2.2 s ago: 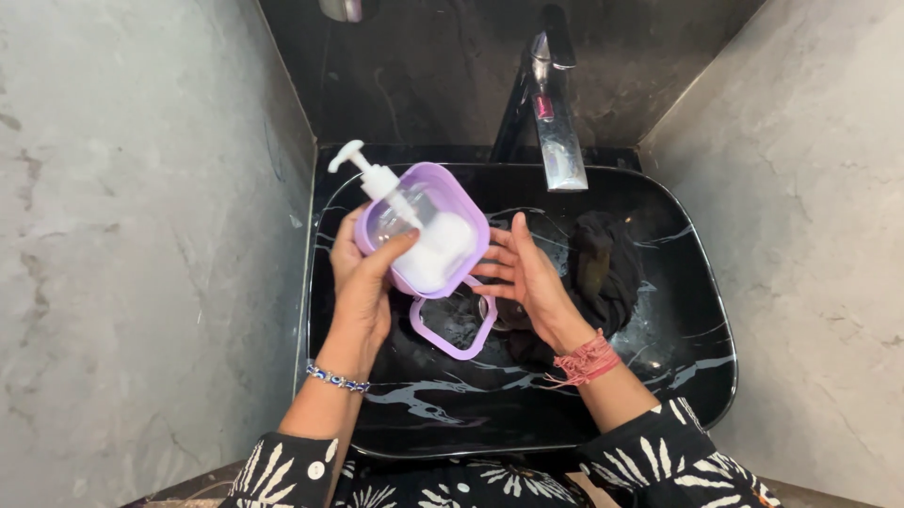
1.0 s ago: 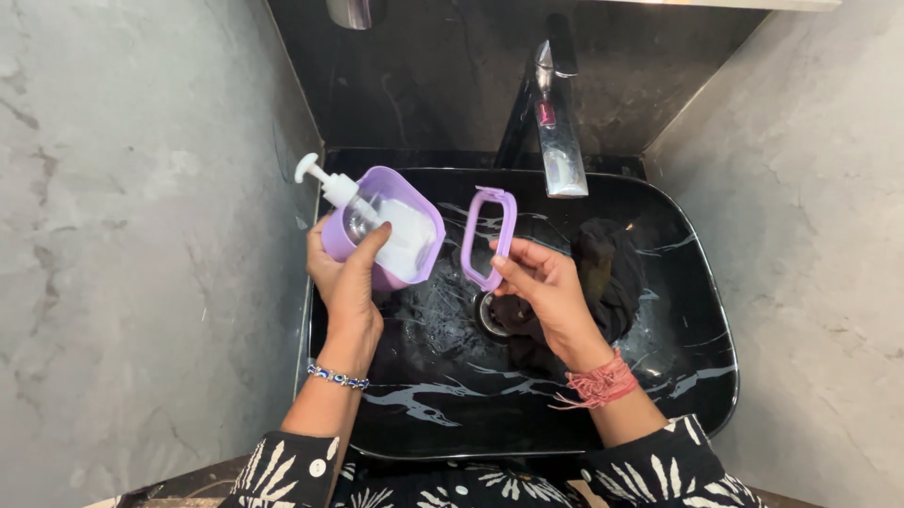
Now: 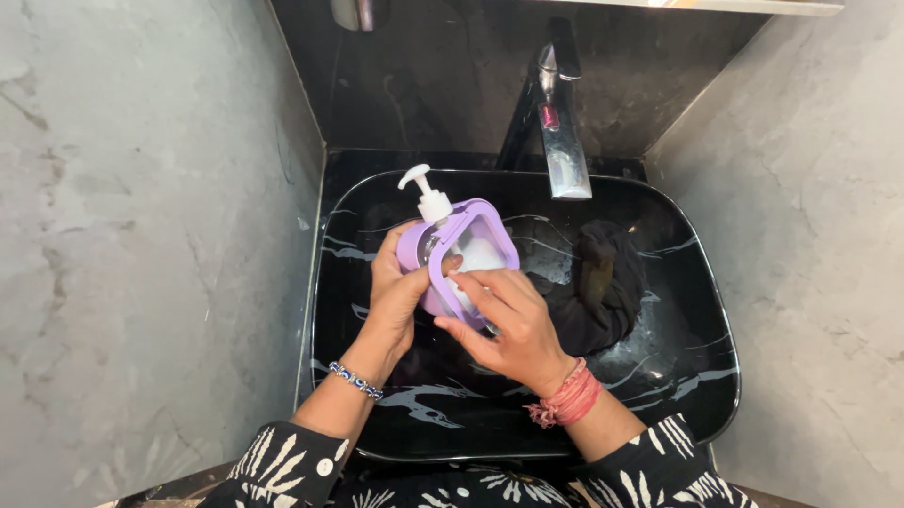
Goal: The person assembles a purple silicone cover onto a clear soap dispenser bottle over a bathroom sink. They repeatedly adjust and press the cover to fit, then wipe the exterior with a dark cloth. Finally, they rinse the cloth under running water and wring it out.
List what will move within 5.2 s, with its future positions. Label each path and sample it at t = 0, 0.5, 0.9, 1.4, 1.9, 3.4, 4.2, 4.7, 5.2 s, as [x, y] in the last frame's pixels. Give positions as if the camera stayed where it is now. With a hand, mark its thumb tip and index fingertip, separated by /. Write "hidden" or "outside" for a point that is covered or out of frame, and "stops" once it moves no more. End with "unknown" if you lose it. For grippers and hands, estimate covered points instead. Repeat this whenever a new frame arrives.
clear soap pump bottle: [462, 257] [473, 266] [475, 263] [480, 261] [486, 261] [485, 264] [479, 264] [481, 270] [474, 273]
purple dispenser cover: [445, 258] [455, 260] [455, 258] [461, 257] [467, 257] [467, 257] [465, 258] [463, 278] [453, 280]
purple square frame ring: [473, 264] [486, 272] [498, 268] [503, 264] [503, 265] [501, 265] [497, 266] [494, 272] [491, 274]
left hand: [456, 260]/[434, 225] [473, 268]/[450, 226] [468, 258]/[446, 221] [474, 272]/[451, 216] [473, 281]/[456, 214] [474, 274]/[461, 218] [483, 298]/[462, 218] [471, 256]/[474, 241] [455, 244]/[465, 245]
right hand: [440, 322]/[454, 277] [449, 313]/[481, 226] [462, 297]/[508, 219] [467, 294]/[514, 215] [466, 302]/[509, 219] [463, 307]/[489, 236] [465, 309]/[485, 239] [466, 283]/[490, 223] [461, 284]/[501, 215]

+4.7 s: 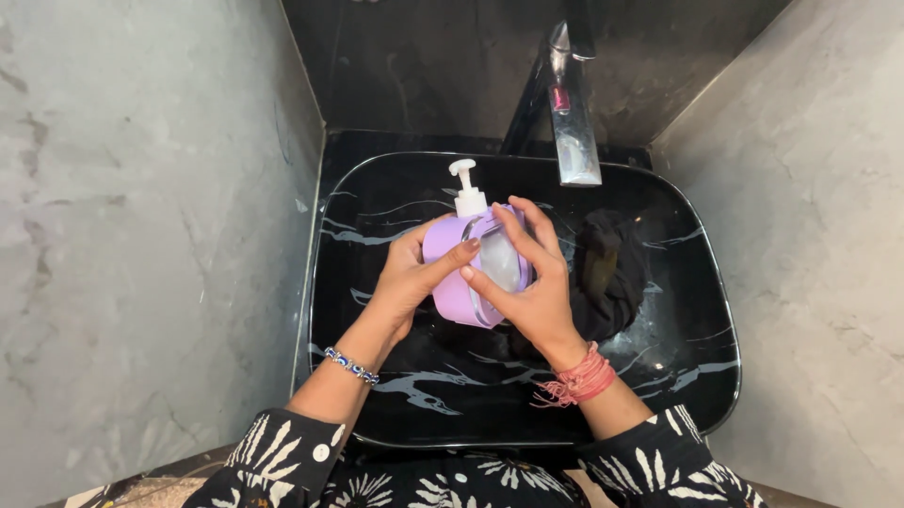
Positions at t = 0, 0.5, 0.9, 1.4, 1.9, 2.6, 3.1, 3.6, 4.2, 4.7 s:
clear soap pump bottle: [484, 261] [477, 264] [469, 270] [466, 274] [470, 279] [483, 291] [486, 300] [477, 266] [469, 263] [476, 272]
purple dispenser cover: [466, 268] [456, 271] [448, 279] [439, 283] [443, 286] [443, 291] [442, 297] [440, 278] [458, 265] [471, 271]
purple square frame ring: [499, 262] [496, 265] [497, 265] [489, 278] [486, 282] [544, 287] [511, 342] stops
left hand: [475, 246]/[477, 231] [458, 233]/[468, 235] [449, 233]/[459, 245] [443, 236]/[449, 240] [447, 239]/[452, 248] [447, 248]/[449, 254] [453, 257]/[456, 260] [424, 241]/[429, 242] [417, 230]/[438, 215] [425, 235]/[451, 216]
right hand: [468, 273]/[494, 212] [464, 274]/[506, 204] [465, 259]/[505, 208] [457, 267]/[498, 228] [465, 261]/[486, 235] [537, 239]/[513, 239] [494, 278]/[509, 292] [503, 261]/[508, 231] [494, 264]/[501, 215] [500, 251]/[524, 195]

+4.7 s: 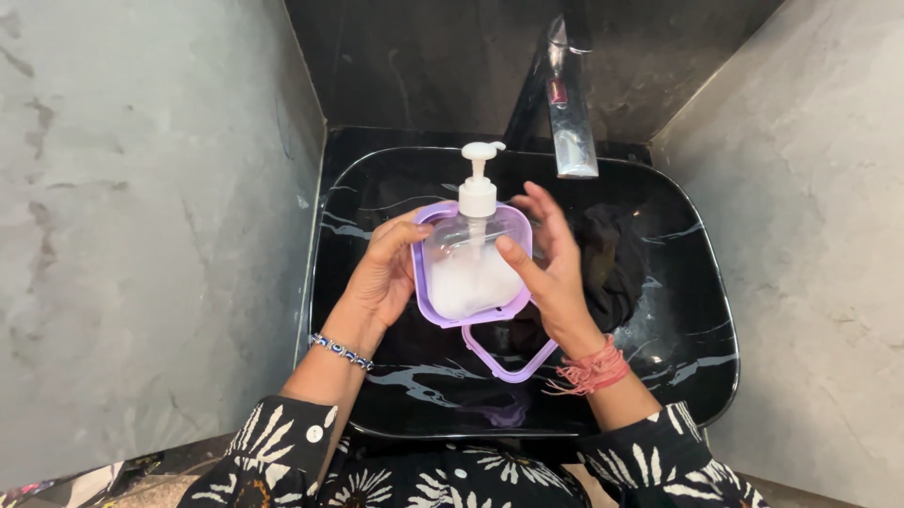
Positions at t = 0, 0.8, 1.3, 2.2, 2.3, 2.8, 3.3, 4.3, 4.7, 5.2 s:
clear soap pump bottle: [476, 265] [475, 265] [477, 262] [475, 261] [474, 261] [473, 261] [472, 250] [474, 238] stops
purple dispenser cover: [472, 264] [475, 264] [477, 261] [475, 260] [474, 260] [473, 251] [468, 237] [466, 240] [475, 240] [475, 239]
left hand: [426, 228]/[451, 210] [465, 252]/[458, 208] [475, 258]/[462, 206] [473, 252]/[459, 205] [471, 252]/[460, 204] [471, 256]/[455, 206] [482, 264]/[441, 206] [457, 271]/[473, 230] [463, 278]/[471, 226] [465, 275]/[467, 223]
right hand: [501, 243]/[524, 189] [493, 250]/[496, 219] [499, 248]/[500, 216] [499, 244]/[500, 216] [498, 247]/[501, 216] [492, 253]/[503, 208] [486, 254]/[509, 190] [474, 294]/[497, 229] [467, 286]/[498, 231] [466, 283]/[499, 229]

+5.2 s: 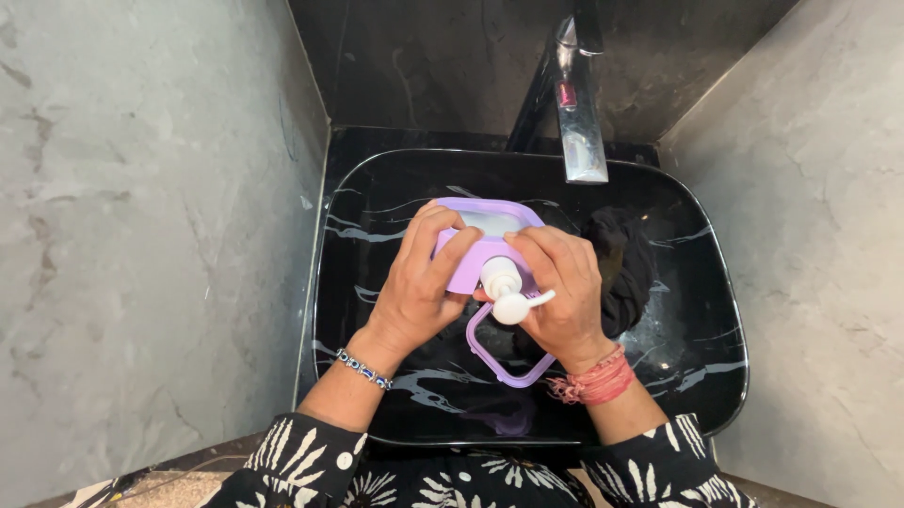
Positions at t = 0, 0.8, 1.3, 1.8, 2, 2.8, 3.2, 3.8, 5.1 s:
clear soap pump bottle: [489, 244] [493, 258] [500, 252] [499, 257] [487, 274] [505, 300] [500, 308] [496, 295] [486, 285]
purple dispenser cover: [484, 246] [483, 255] [481, 250] [479, 250] [471, 248] [474, 291] [469, 292] [485, 292] [484, 285]
left hand: [473, 281]/[478, 229] [487, 278]/[476, 225] [487, 270]/[474, 227] [503, 298]/[482, 218] [498, 285]/[476, 213] [472, 241]/[474, 238] [489, 274]/[480, 241] [490, 263]/[483, 239] [466, 270]/[477, 219]
right hand: [474, 290]/[510, 236] [482, 275]/[510, 224] [496, 260]/[515, 237] [502, 259]/[514, 232] [500, 260]/[508, 232] [543, 237]/[526, 209] [525, 242]/[511, 212] [511, 252]/[513, 221] [521, 260]/[506, 217]

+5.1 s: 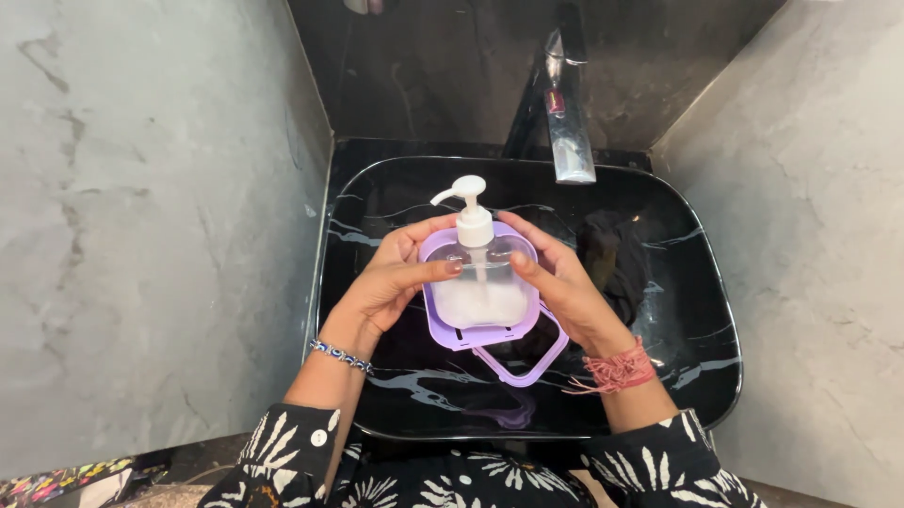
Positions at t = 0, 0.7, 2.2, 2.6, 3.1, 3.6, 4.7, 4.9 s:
clear soap pump bottle: [480, 284] [478, 288] [481, 249] [494, 242] [475, 250] [470, 252] [436, 224] [434, 223]
purple dispenser cover: [479, 284] [474, 281] [478, 239] [488, 251] [477, 242] [471, 250] [436, 224] [435, 223]
purple square frame ring: [520, 339] [520, 339] [520, 339] [520, 339] [520, 339] [520, 339] [514, 337] [503, 313]
left hand: [460, 268]/[471, 221] [464, 274]/[468, 207] [477, 269]/[450, 204] [485, 289]/[484, 258] [478, 263]/[433, 199] [478, 256]/[433, 201] [450, 225]/[398, 190] [448, 225]/[395, 192]
right hand: [513, 257]/[499, 219] [488, 294]/[497, 218] [487, 274]/[515, 200] [494, 271]/[534, 212] [485, 273]/[511, 197] [484, 265]/[496, 207] [533, 314]/[534, 291] [504, 293]/[506, 270]

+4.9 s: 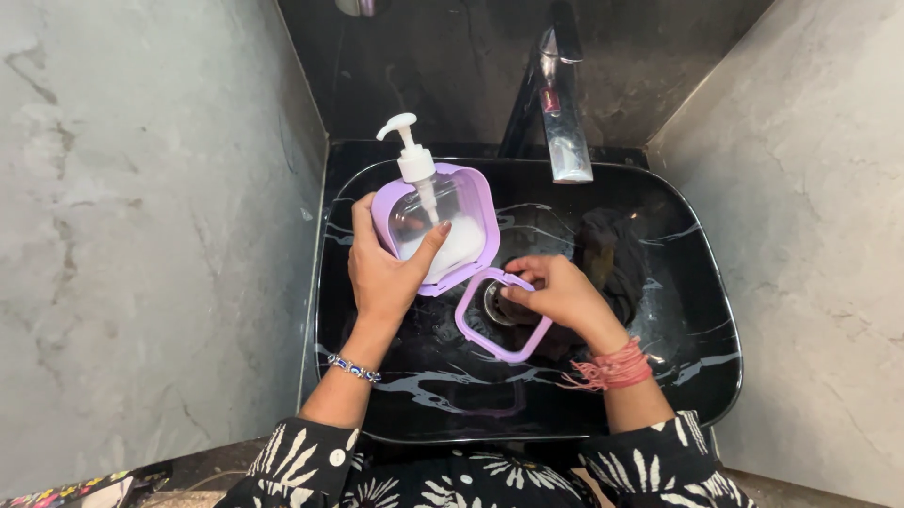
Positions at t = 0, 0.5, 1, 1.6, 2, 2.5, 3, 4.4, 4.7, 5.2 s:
clear soap pump bottle: [434, 227] [420, 222] [418, 221] [409, 216] [399, 213] [423, 218] [435, 227] [462, 244] stops
purple dispenser cover: [435, 227] [420, 221] [418, 220] [409, 216] [399, 213] [413, 214] [431, 229] [454, 240] stops
purple square frame ring: [504, 315] [477, 336] [465, 319] [458, 299] [507, 242] [491, 238] [475, 242] [473, 257] stops
left hand: [447, 229]/[394, 196] [429, 218]/[374, 197] [428, 216]/[371, 195] [420, 213]/[363, 194] [413, 210]/[345, 193] [439, 222]/[364, 191] [448, 232]/[386, 204] [457, 244]/[430, 205] stops
right hand: [505, 294]/[506, 272] [505, 375]/[456, 284] [468, 352]/[455, 263] [463, 353]/[473, 253] [475, 277]/[547, 187] [476, 270]/[535, 186] [451, 260]/[523, 189] [527, 214]/[515, 206] [523, 212]/[513, 202] [512, 223]/[513, 199]

